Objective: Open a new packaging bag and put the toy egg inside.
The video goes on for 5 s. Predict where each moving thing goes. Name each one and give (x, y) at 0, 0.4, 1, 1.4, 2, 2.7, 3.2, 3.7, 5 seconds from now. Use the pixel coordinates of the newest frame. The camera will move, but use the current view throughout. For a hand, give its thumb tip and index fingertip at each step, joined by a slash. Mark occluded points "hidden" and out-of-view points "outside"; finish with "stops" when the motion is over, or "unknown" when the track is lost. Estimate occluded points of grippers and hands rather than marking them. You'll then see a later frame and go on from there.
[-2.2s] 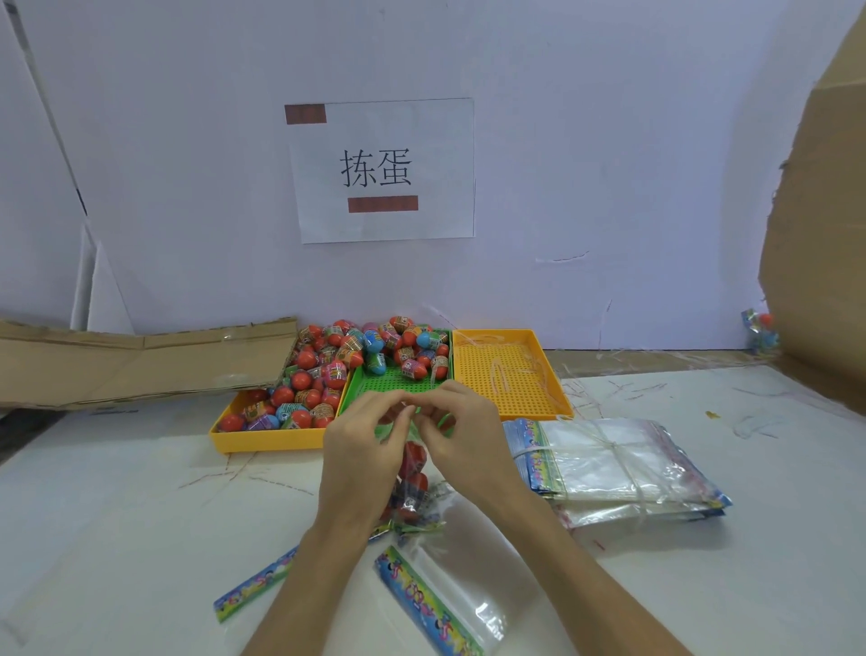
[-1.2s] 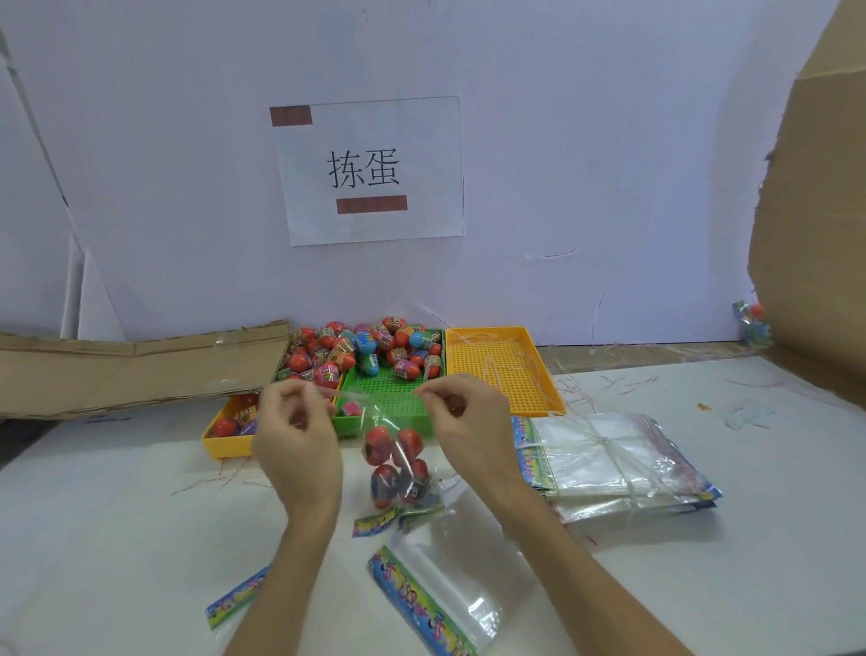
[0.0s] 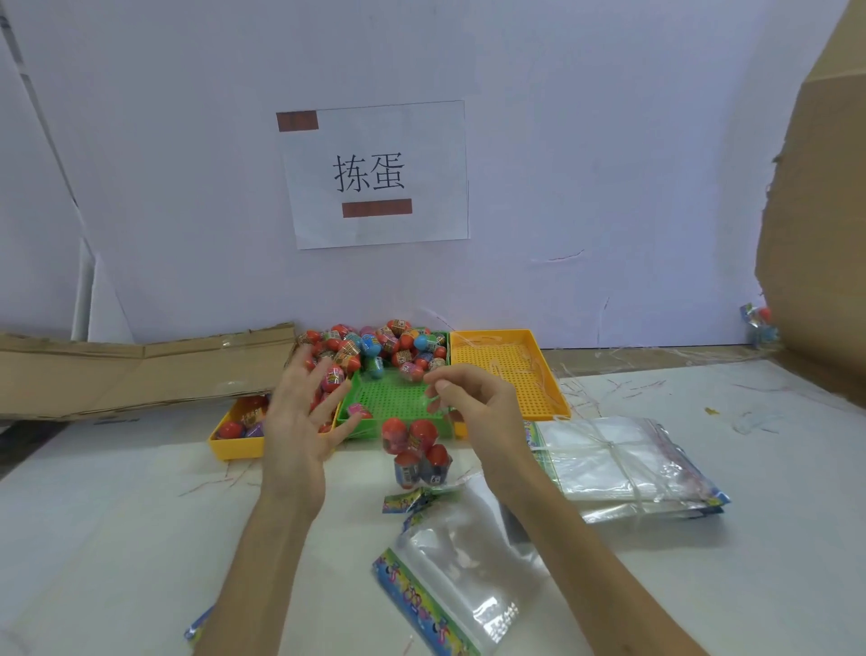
clear bag of toy eggs: (417, 448) (437, 434) (410, 420) (422, 414) (415, 414) (401, 422) (418, 436) (422, 443) (407, 422)
left hand: (304, 365)/(307, 346) (408, 401)/(409, 390) (369, 391)/(378, 378) (383, 396)/(390, 386) (380, 391)/(402, 376) (362, 378)/(389, 364) (370, 385)/(378, 393) (394, 388)/(391, 396) (375, 401)/(385, 358)
right hand: (439, 386)/(426, 382) (464, 373)/(455, 363) (435, 377)/(435, 383) (436, 388)/(439, 388) (437, 388)/(439, 383) (427, 386)/(428, 384) (433, 389)/(449, 395) (438, 409)/(451, 402) (419, 389)/(406, 387)

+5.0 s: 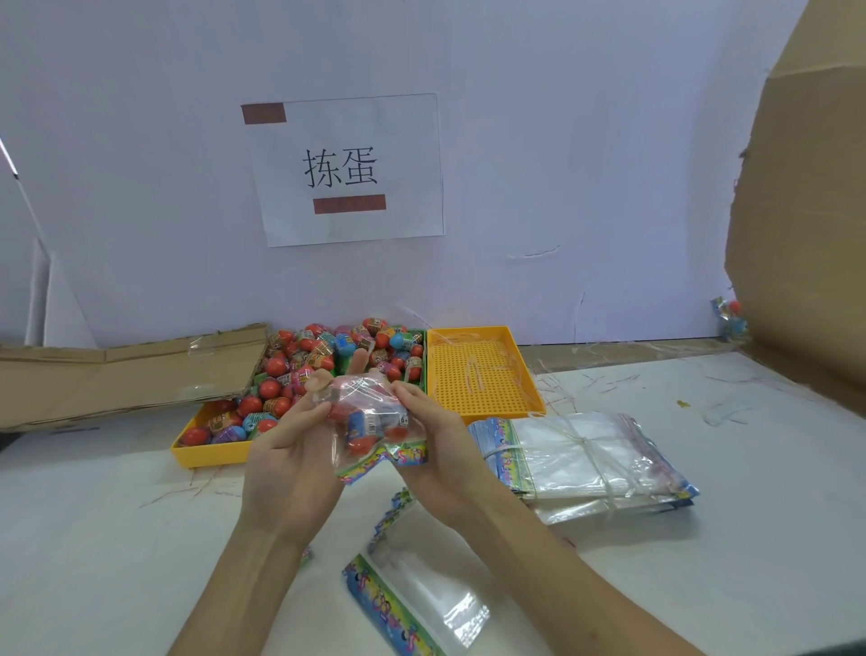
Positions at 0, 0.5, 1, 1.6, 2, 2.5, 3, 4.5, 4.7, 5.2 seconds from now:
clear bag of toy eggs: (375, 425) (374, 425) (357, 408) (371, 410) (374, 417) (369, 423) (401, 432) (349, 410) (362, 410) (372, 414)
right hand: (389, 390)/(375, 388) (385, 404)/(370, 383) (376, 391)/(366, 396) (386, 386)/(389, 379) (395, 378)/(394, 379) (402, 380)/(400, 379) (395, 397)/(410, 403) (467, 312)/(462, 307) (446, 333)/(429, 329) (391, 402)/(392, 387)

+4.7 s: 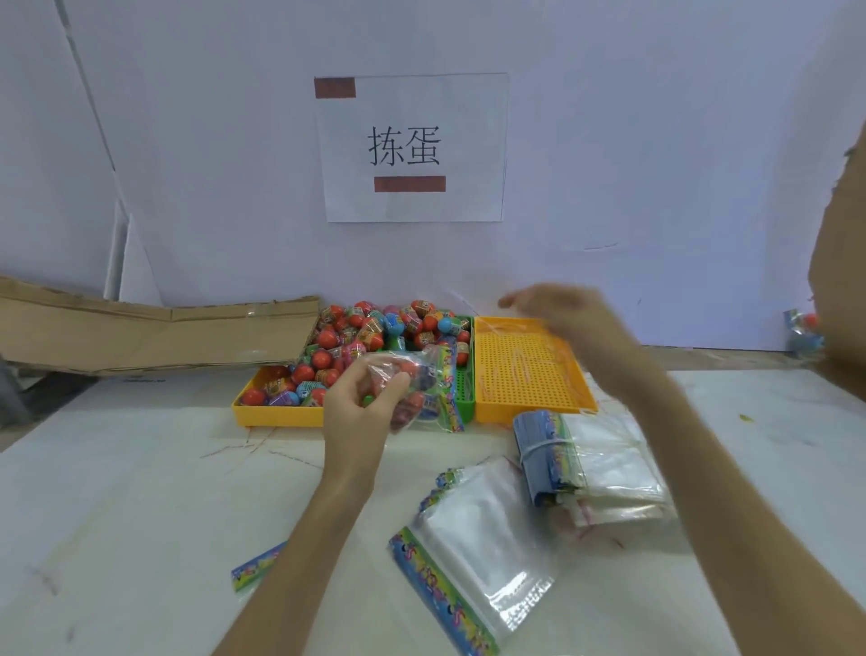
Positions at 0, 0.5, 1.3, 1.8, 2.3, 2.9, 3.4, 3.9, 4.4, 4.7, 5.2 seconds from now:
clear bag of toy eggs: (417, 388) (427, 393) (432, 403) (432, 411) (445, 433) (452, 406) (461, 402) (441, 411) (439, 419) (439, 422) (439, 427)
left hand: (402, 372)/(405, 363) (430, 385)/(432, 369) (440, 402)/(453, 385) (406, 365)/(432, 368) (436, 373)/(446, 367) (460, 425)/(449, 394) (429, 374)/(423, 412) (410, 373)/(411, 360) (406, 369)/(410, 363) (408, 375)/(429, 376) (406, 373)/(413, 364)
right hand: (508, 319)/(490, 314) (446, 383)/(448, 368) (445, 394)/(451, 385) (452, 382)/(462, 390) (445, 396)/(450, 396) (462, 379)/(462, 360) (487, 363)/(483, 368) (481, 375)/(472, 376) (476, 379)/(466, 376) (475, 379)/(471, 382) (470, 382)/(469, 386)

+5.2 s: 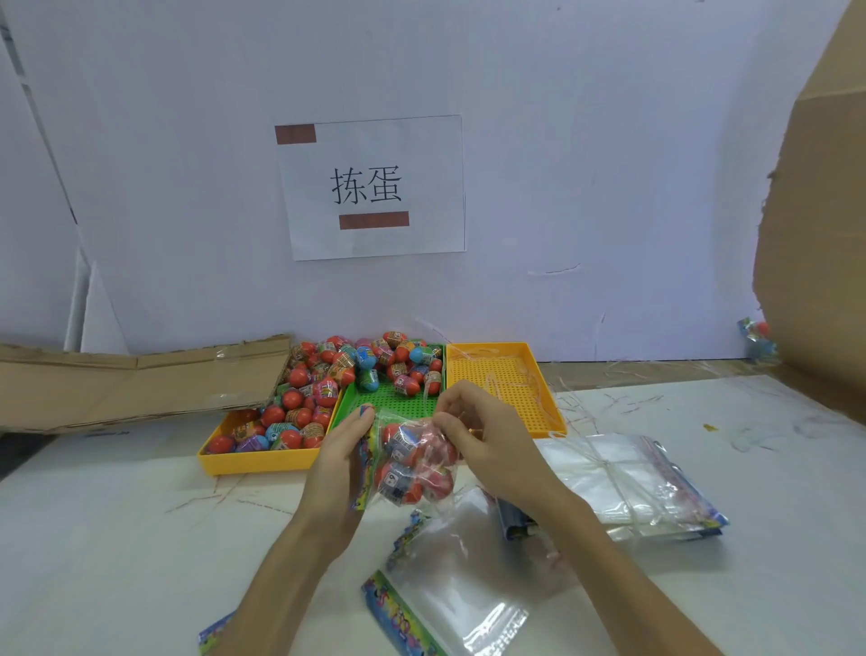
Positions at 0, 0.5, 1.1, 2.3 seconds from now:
left hand: (373, 409)/(381, 399) (379, 410)/(380, 400) (425, 443)/(424, 436) (407, 421)/(395, 405)
right hand: (437, 414)/(435, 419) (441, 411)/(446, 424) (424, 420)/(431, 419) (434, 450)/(430, 427)

